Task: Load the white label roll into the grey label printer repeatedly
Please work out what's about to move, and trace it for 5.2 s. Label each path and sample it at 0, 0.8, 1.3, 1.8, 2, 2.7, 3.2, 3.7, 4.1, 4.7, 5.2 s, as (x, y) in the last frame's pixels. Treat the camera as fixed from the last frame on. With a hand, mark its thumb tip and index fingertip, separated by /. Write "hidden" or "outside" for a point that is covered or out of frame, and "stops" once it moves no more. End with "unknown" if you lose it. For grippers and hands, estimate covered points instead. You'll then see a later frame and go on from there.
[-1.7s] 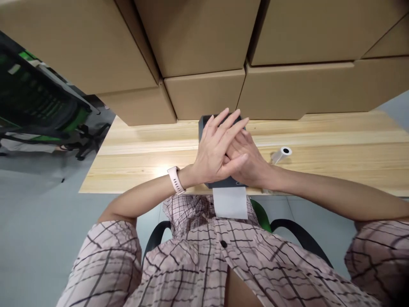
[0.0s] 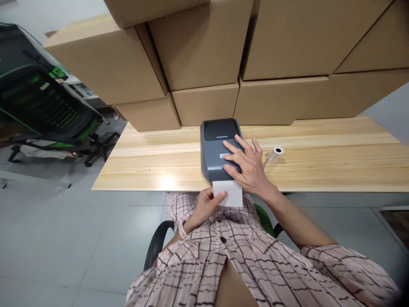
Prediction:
grey label printer: (220, 150) (223, 150) (224, 133) (220, 123) stops
large white label roll: hidden hidden (220, 145) (220, 145) (220, 145) (237, 128) (249, 130) stops
small white paper roll: (277, 153) (277, 153) (277, 153) (277, 153) hidden hidden hidden (271, 153) (302, 158) (219, 152) (219, 153)
left hand: (226, 191)/(224, 199) (198, 175)/(198, 157) (197, 134)/(191, 118) (206, 150)/(203, 136) (205, 150)/(203, 141) (204, 151)/(206, 146) (204, 151)/(206, 144) (204, 152)/(205, 142) (204, 152)/(206, 142) (205, 151)/(205, 141) (207, 149)/(205, 141)

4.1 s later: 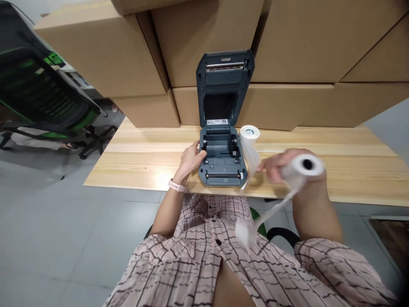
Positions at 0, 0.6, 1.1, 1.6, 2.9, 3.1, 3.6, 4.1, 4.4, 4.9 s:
grey label printer: (222, 125) (222, 125) (222, 125) (222, 125) (223, 145) (224, 149) (222, 153) stops
small white paper roll: (302, 170) (217, 156) (217, 156) (218, 156) (220, 159) stops
left hand: (203, 154)/(205, 144) (203, 153)/(204, 142) (206, 151)/(204, 142) (208, 149)/(204, 142) (198, 167)/(198, 159) (193, 160)/(189, 147) (217, 161)/(199, 141) (218, 189)/(221, 203) (227, 187)/(223, 200) (227, 188)/(224, 200)
right hand: (288, 175)/(264, 164) (218, 162)/(208, 154) (221, 175)/(210, 171) (222, 179)/(210, 174) unknown

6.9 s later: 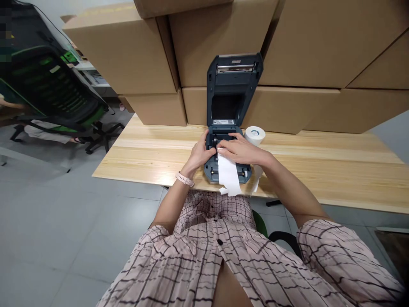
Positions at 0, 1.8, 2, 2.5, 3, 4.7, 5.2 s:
grey label printer: (228, 125) (228, 125) (228, 125) (228, 125) (228, 125) (229, 148) (228, 150)
large white label roll: (254, 136) (252, 126) (225, 142) stops
small white paper roll: (226, 151) hidden hidden (271, 154) stops
right hand: (218, 150)/(217, 153) (246, 136)/(237, 123) (223, 153)/(218, 140) (219, 159)/(212, 149) (216, 183)/(212, 166) (254, 152)/(237, 145) (243, 165)/(250, 145)

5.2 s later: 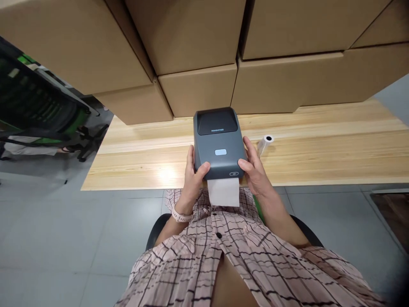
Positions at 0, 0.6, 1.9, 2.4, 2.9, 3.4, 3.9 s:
grey label printer: (219, 145) (218, 145) (219, 144) (220, 134) (216, 113) stops
left hand: (209, 160)/(193, 143) (200, 181)/(199, 180) (206, 176)/(192, 155) (185, 136)/(186, 119) (204, 145)/(197, 124) stops
right hand: (237, 160)/(243, 135) (239, 164)/(228, 148) (242, 171)/(246, 148) (263, 128)/(255, 81) (234, 42)/(237, 8) (207, 147)/(203, 131) unknown

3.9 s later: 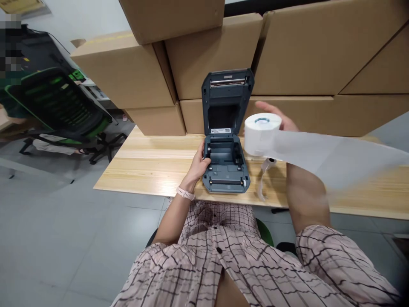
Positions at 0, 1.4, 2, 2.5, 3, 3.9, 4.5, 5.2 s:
grey label printer: (226, 133) (226, 133) (226, 133) (226, 133) (226, 133) (226, 133) (227, 155) (225, 161)
small white paper roll: (270, 162) (245, 163) (222, 161) stops
left hand: (210, 161)/(206, 138) (210, 160)/(210, 141) (210, 160)/(210, 141) (212, 158)/(210, 141) (214, 156)/(210, 141) (226, 176)/(205, 152) (221, 189)/(191, 160) (217, 172)/(204, 155)

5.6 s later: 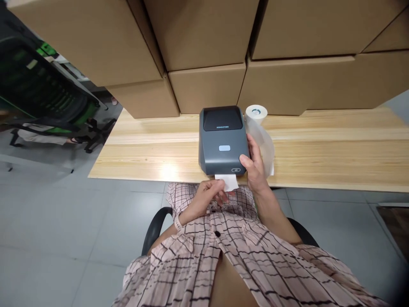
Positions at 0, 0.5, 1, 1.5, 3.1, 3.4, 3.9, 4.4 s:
grey label printer: (223, 142) (223, 142) (224, 137) (225, 122) (222, 110) stops
small white paper roll: (221, 143) (221, 143) (221, 143) (221, 143) hidden (290, 142) (273, 142) (273, 142)
left hand: (225, 180)/(229, 194) (226, 180)/(223, 191) (198, 173)/(205, 179) (204, 146)/(196, 133) (204, 142)/(205, 141) (204, 143)/(204, 132) (202, 144)/(203, 125) (203, 144)/(201, 121)
right hand: (240, 155)/(247, 133) (229, 156)/(220, 150) (251, 160)/(252, 136) (253, 116)/(238, 102) unknown

